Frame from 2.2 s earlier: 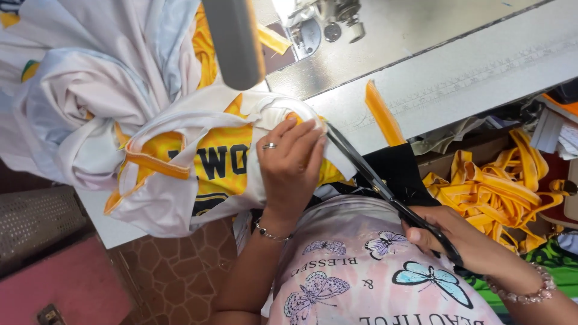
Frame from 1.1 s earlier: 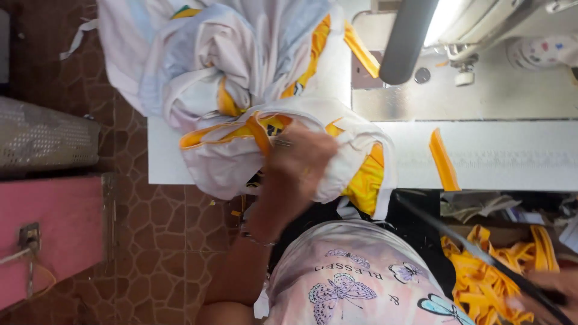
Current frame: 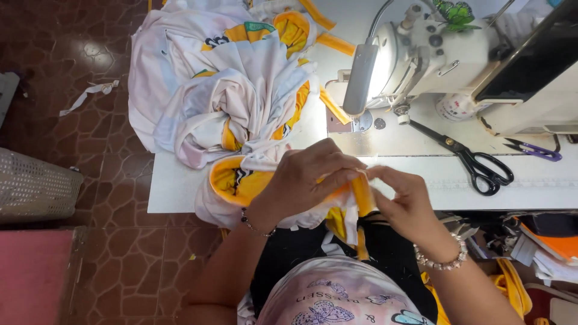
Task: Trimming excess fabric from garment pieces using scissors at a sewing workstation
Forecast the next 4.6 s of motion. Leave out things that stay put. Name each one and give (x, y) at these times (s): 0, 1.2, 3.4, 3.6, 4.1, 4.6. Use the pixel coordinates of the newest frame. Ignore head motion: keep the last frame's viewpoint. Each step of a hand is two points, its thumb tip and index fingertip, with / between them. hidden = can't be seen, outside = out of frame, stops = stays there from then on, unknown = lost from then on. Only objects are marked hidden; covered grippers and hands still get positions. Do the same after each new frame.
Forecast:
large black tailor scissors: (461, 152) (461, 152) (461, 152) (461, 152) (458, 153) (449, 277)
white and yellow lettered jersey: (275, 190) (295, 188) (310, 161) (299, 167) (290, 168) (291, 168)
yellow trim strip: (361, 192) (385, 169) stops
left hand: (349, 172)/(357, 164) (321, 134)/(322, 137) (373, 191)/(370, 187) (371, 190)/(371, 188) (383, 209)/(381, 193) (380, 198)/(377, 198)
right hand: (365, 191)/(361, 167) (381, 209)/(374, 213) (414, 195)/(408, 190) (398, 175)/(395, 171) (486, 183)/(486, 162) (474, 307)/(478, 320)

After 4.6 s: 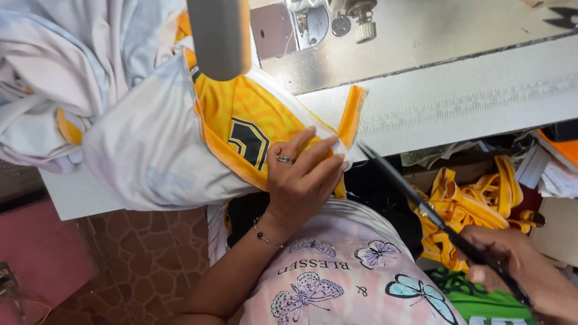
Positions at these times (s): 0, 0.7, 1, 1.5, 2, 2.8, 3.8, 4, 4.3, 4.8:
large black tailor scissors: (435, 219) (399, 209) (406, 212) (394, 194) (438, 176) (383, 176) (357, 184) (351, 181) (346, 179) (342, 180)
white and yellow lettered jersey: (206, 144) (187, 143) (186, 140) (186, 136) (94, 198) outside outside outside outside outside
yellow trim strip: (352, 116) (352, 116) (352, 116) (352, 116) (355, 127) hidden hidden hidden hidden hidden
left hand: (344, 159)/(339, 160) (342, 162)/(339, 163) (339, 163)/(337, 163) (339, 167)/(336, 168) (204, 92)/(188, 74) (155, 157)/(156, 147) (189, 246)/(157, 203) (189, 252)/(148, 190) (186, 253)/(132, 190) (187, 260)/(140, 187)
right hand: (459, 262)/(463, 265) (406, 250)/(417, 257) (418, 248)/(429, 261) (400, 229)/(436, 237) (451, 223)/(466, 231) (398, 227)/(417, 226) (386, 225)/(400, 206) (382, 220)/(397, 202) (380, 211)/(393, 189) (374, 210)/(385, 188)

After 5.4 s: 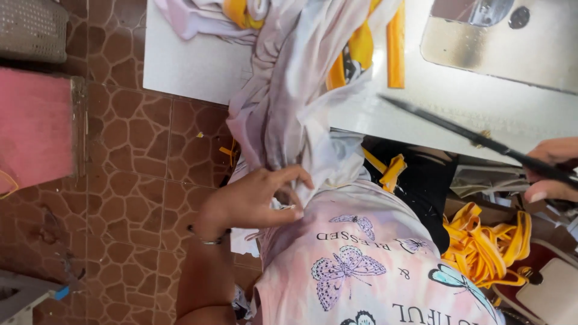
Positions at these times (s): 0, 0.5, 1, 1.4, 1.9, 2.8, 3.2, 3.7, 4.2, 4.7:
large black tailor scissors: (488, 142) (515, 128) (490, 99) (488, 131) (427, 192) (423, 201) (418, 196) (407, 193) (477, 173) outside
white and yellow lettered jersey: (289, 126) (210, 163) (242, 182) (258, 192) (319, 221) stops
white and yellow jersey with green label: (221, 18) (221, 18) (221, 18) (221, 18) (221, 18) (306, 13) (300, 13) (301, 17) (304, 6) (323, 12)
yellow trim strip: (396, 50) (396, 50) (396, 50) (396, 50) (396, 50) (396, 50) (396, 50) (396, 50) (396, 50) (406, 76)
left hand: (303, 214)/(314, 185) (177, 208)/(176, 186) unknown
right hand: (521, 196)/(534, 183) (530, 189)/(519, 180) (500, 151)/(507, 148) (500, 179)/(506, 172) (457, 238)/(453, 236) (453, 244)/(452, 244) (445, 235)/(451, 236) (430, 231)/(450, 232) (482, 215)/(485, 216) (551, 135)/(541, 130)

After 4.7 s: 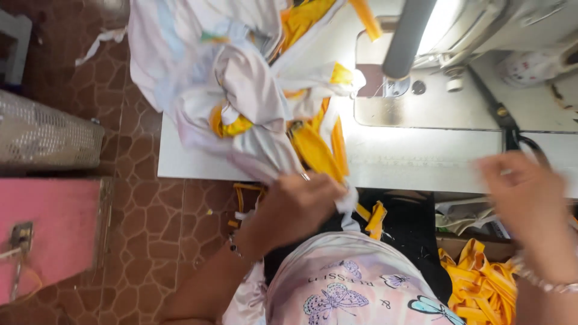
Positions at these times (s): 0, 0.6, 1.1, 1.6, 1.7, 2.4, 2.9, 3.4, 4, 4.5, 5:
large black tailor scissors: (504, 119) (504, 119) (504, 119) (504, 119) (504, 119) (504, 119) (504, 119) (504, 119) (492, 171) (446, 252) (431, 239)
white and yellow jersey with green label: (266, 117) (292, 150) (300, 163) (226, 169) (232, 172) (260, 151) (302, 144) (295, 132) (301, 129) (297, 134) (293, 136)
yellow trim strip: (340, 144) (348, 135) (355, 128) (90, 109) (95, 99) hidden hidden hidden (356, 88) stops
left hand: (335, 191)/(339, 196) (293, 60)/(288, 32) (314, 125)/(314, 113) (50, 164)/(45, 160) (89, 110)/(87, 106) (196, 70)/(199, 56) (316, 52)/(336, 47) (377, 155)/(380, 147) (390, 179)/(396, 175) (386, 175)/(392, 178) (385, 182)/(390, 183)
right hand: (476, 169)/(469, 166) (372, 213)/(373, 202) (385, 213)/(390, 201) (333, 232)/(336, 219) (332, 232)/(333, 221) (358, 218)/(363, 214) (390, 177)/(393, 170) (418, 182)/(416, 180) (506, 233)/(496, 214) (471, 294)/(455, 294) (445, 277)/(446, 291)

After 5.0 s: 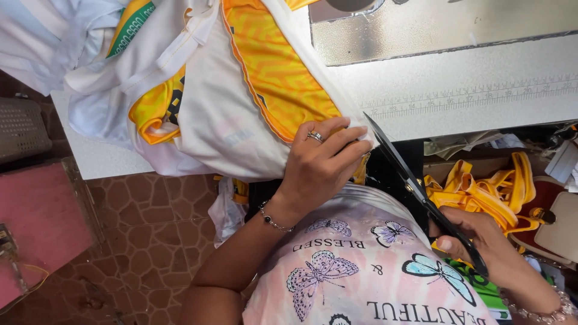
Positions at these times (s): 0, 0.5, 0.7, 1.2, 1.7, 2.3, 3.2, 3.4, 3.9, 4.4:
large black tailor scissors: (422, 197) (411, 186) (415, 187) (420, 185) (419, 207) (378, 172) (426, 146) (481, 76) (479, 36) (479, 36)
white and yellow jersey with green label: (230, 104) (228, 102) (226, 103) (217, 105) (221, 123) (220, 124) (218, 123) (211, 124) (206, 140) (225, 139)
yellow trim strip: outside outside outside outside outside outside (378, 88) (379, 85) (379, 85) hidden
left hand: (364, 144)/(370, 145) (359, 151)/(371, 151) (359, 152)/(371, 153) (311, 95)/(316, 96) (331, 118)/(330, 81) (333, 118)/(318, 76) (331, 118)/(321, 81) (327, 121)/(334, 115) (291, 144)/(306, 134) (330, 117)/(333, 102)
right hand: (437, 235)/(437, 242) (417, 224)/(437, 239) (427, 225)/(442, 239) (435, 214)/(446, 239) (459, 228)/(437, 256) (384, 208)/(400, 224) (429, 187)/(448, 214) (460, 126)/(499, 149) (433, 111)/(408, 74) (341, 131)/(341, 114)

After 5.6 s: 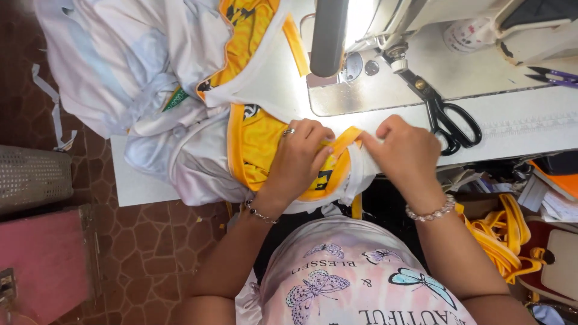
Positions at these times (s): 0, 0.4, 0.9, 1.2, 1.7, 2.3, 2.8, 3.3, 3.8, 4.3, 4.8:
large black tailor scissors: (429, 95) (429, 95) (429, 95) (429, 95) (429, 95) (429, 95) (433, 141) (403, 217) (403, 212) (411, 207) (398, 209)
yellow trim strip with printed text: (345, 141) (359, 124) (359, 124) (362, 125) (343, 119) (350, 135) stops
left hand: (332, 147)/(334, 137) (338, 156)/(350, 142) (353, 170)/(352, 167) (339, 158)/(340, 160) (337, 160)/(332, 159) (360, 173)/(362, 168) (350, 178)/(355, 167) (349, 175)/(351, 173) stops
right hand: (371, 130)/(387, 142) (447, 130)/(453, 116) (371, 179)/(374, 170) (349, 183)/(344, 183) (345, 182)/(344, 183) (417, 148)/(419, 147) (468, 194)/(452, 180) (433, 260)/(428, 262) (425, 253)/(435, 258) (438, 240)/(451, 255) (415, 247)/(434, 257)

